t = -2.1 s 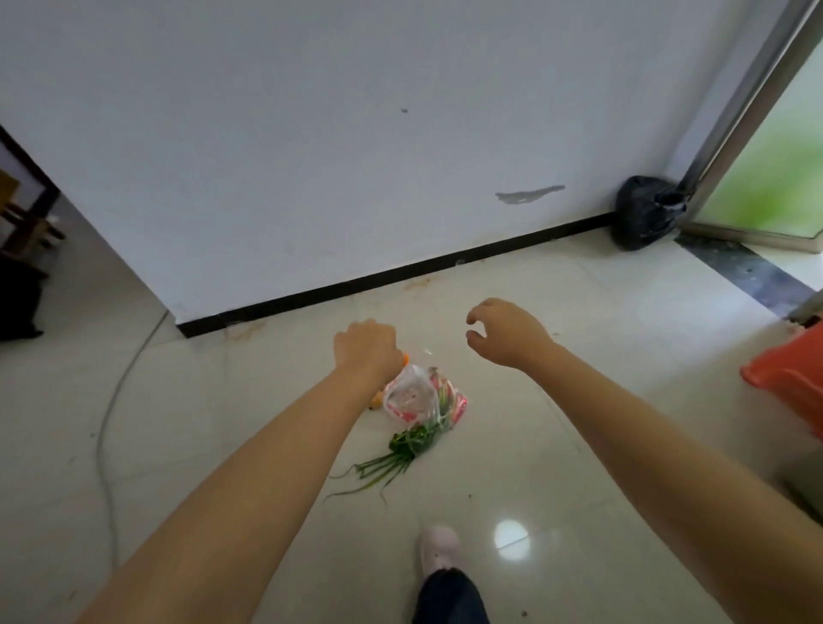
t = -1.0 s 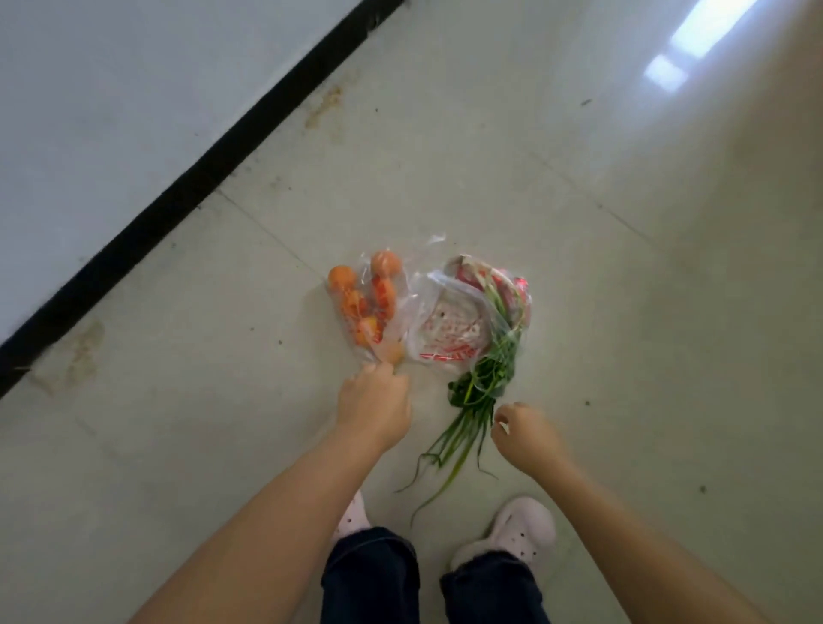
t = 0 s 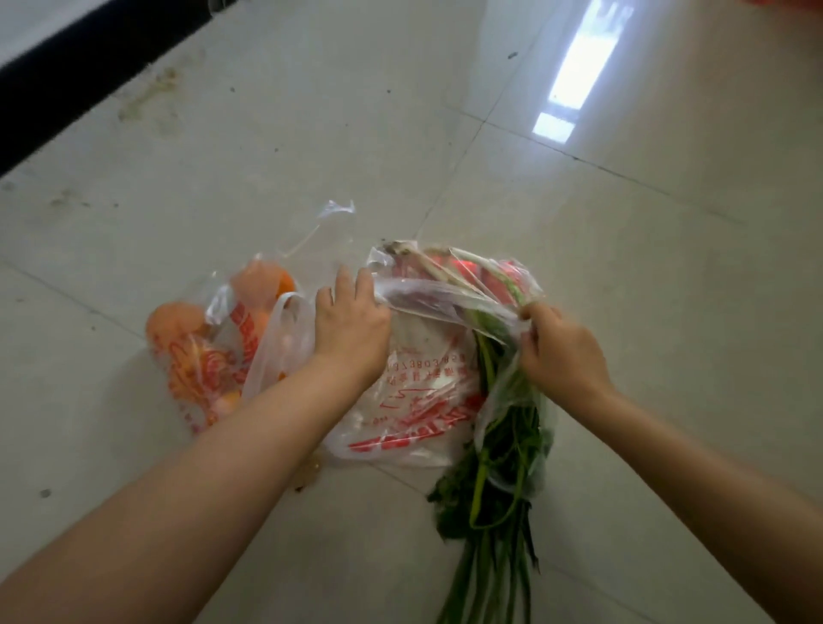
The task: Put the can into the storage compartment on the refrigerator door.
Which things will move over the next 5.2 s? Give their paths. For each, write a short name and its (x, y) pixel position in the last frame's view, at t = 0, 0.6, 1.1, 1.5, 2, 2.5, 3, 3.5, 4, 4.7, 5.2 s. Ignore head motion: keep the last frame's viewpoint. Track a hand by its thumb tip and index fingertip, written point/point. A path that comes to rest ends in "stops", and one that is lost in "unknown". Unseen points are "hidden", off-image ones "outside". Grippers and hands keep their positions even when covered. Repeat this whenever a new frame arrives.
red cola can: (437, 272) (437, 272) (437, 272) (450, 297) (441, 305) (473, 326) (516, 314) hidden hidden hidden hidden
red cola can: (512, 286) (512, 286) (512, 286) (514, 303) (519, 317) (531, 336) (550, 340) hidden hidden hidden hidden
clear plastic vegetable bag with red print: (431, 367) (428, 345) (452, 338) (467, 333) stops
left hand: (367, 325)/(373, 305) (362, 244)/(397, 223) unknown
right hand: (527, 323)/(518, 307) (471, 357)/(448, 335) unknown

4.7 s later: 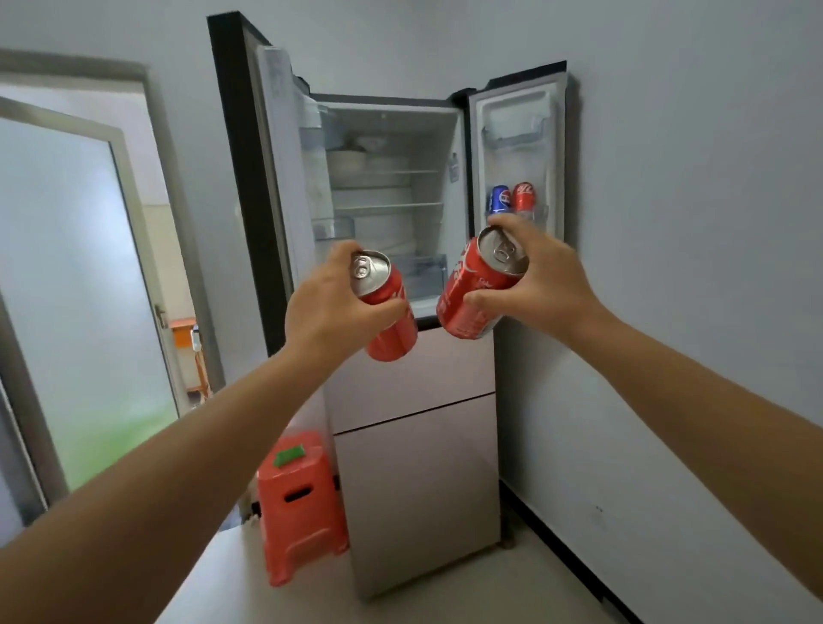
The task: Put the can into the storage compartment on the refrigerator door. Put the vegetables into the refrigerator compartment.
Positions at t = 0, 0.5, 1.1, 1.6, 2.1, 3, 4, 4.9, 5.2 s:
red cola can: (383, 309) (342, 204) (334, 192) (326, 215) (331, 218) (356, 218) hidden hidden hidden
red cola can: (480, 283) (407, 196) (353, 189) (336, 215) (330, 217) (370, 218) hidden hidden hidden
left hand: (405, 299)/(366, 247) (356, 196)/(328, 166) (342, 177)/(314, 153) (322, 191)/(296, 176) (318, 198)/(301, 199) (311, 298)/(294, 299) outside unknown
right hand: (461, 295)/(481, 217) (398, 195)/(423, 163) (350, 176)/(353, 162) (320, 199)/(310, 195) (318, 198)/(308, 189) (334, 265)/(319, 260) outside outside outside

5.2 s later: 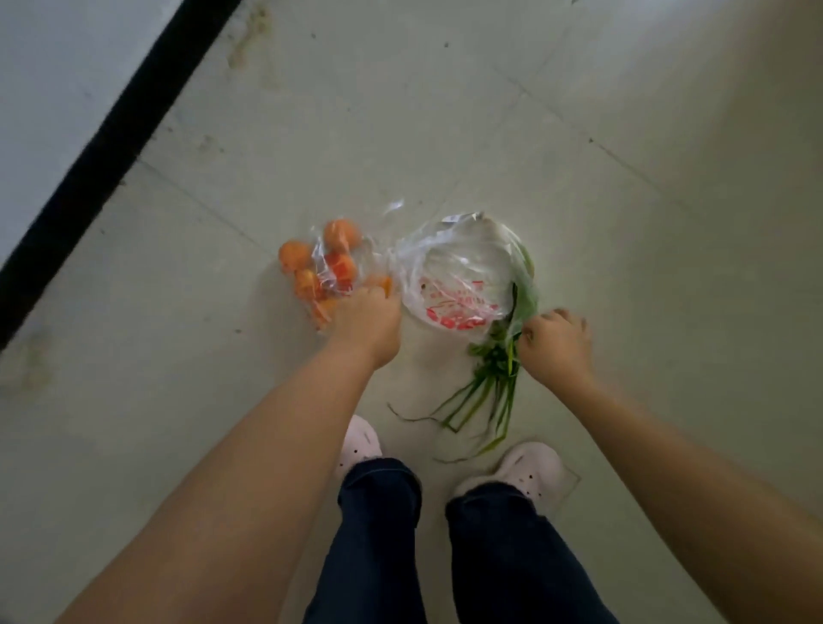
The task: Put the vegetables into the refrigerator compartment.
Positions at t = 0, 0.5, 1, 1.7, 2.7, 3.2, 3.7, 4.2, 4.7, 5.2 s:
clear plastic vegetable bag with red print: (460, 277) (460, 277) (475, 269) (476, 275) (475, 292) (477, 285) (492, 281) stops
left hand: (384, 311)/(389, 282) (457, 261)/(475, 242) (444, 250)/(478, 236) (457, 227)/(483, 196) (463, 251)/(496, 222) (475, 251)/(513, 226) (475, 242)/(506, 213) (486, 233)/(500, 213) (476, 232)/(483, 215) (482, 241)/(487, 212)
right hand: (527, 331)/(527, 334) (525, 292)/(522, 283) (525, 276)/(534, 279) (502, 276)/(499, 265) (540, 282)/(527, 262) (551, 278)/(544, 264) (566, 286)/(554, 292) (549, 279)/(549, 284) (553, 274)/(548, 257) (514, 264)/(514, 263)

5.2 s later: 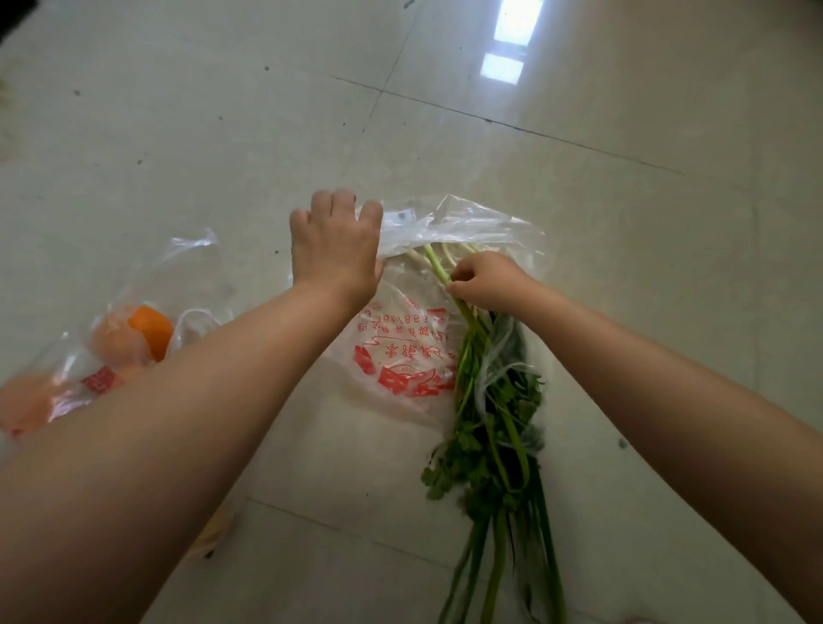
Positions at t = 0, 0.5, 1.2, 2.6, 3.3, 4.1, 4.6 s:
bunch of cilantro: (482, 425) (482, 425) (430, 386) (412, 329) (359, 382) (328, 375) (304, 369)
bunch of green garlic stalks: (502, 399) (502, 399) (502, 399) (502, 399) (502, 399) (417, 357) (486, 336)
clear plastic vegetable bag with red print: (414, 309) (416, 286) (416, 286) (382, 288) (373, 287) stops
left hand: (373, 254)/(365, 204) (447, 332)/(436, 353) (418, 337)/(418, 353) (384, 237)/(383, 264) (348, 284)/(341, 283) (312, 268)/(311, 278) (282, 242)/(292, 238)
right hand: (448, 282)/(448, 285) (501, 310)/(493, 292) (481, 293)/(486, 305) (473, 434)/(444, 458) (489, 267)/(471, 249) (388, 287)/(392, 281) (430, 318)/(413, 306)

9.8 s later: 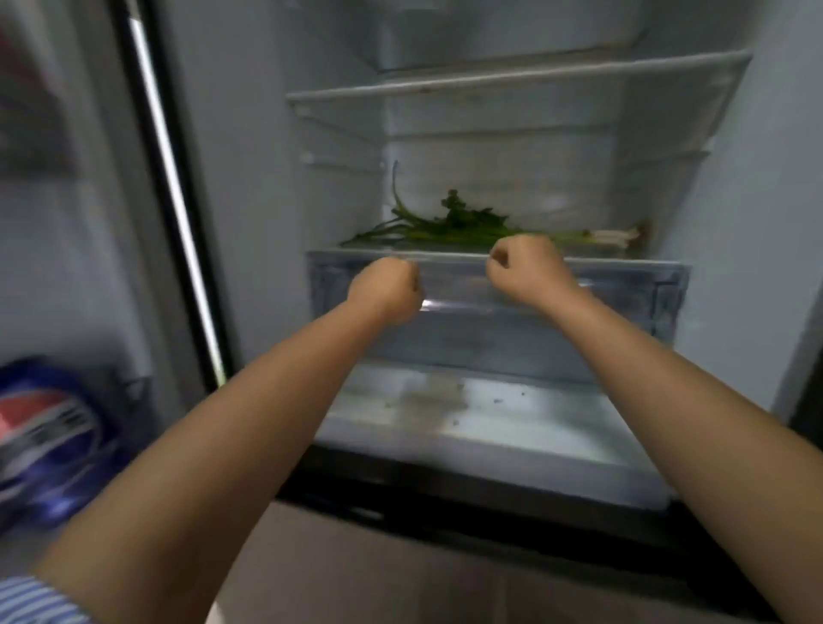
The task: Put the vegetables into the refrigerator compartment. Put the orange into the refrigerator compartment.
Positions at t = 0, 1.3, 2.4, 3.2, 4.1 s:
clear plastic crisper drawer: (489, 315) (502, 322) (468, 449) hidden hidden
left hand: (411, 283)/(408, 286) (224, 329)/(218, 317) (10, 532)/(46, 469) unknown
right hand: (494, 257)/(491, 266) (442, 295)/(447, 299) (388, 373)/(371, 358) unknown

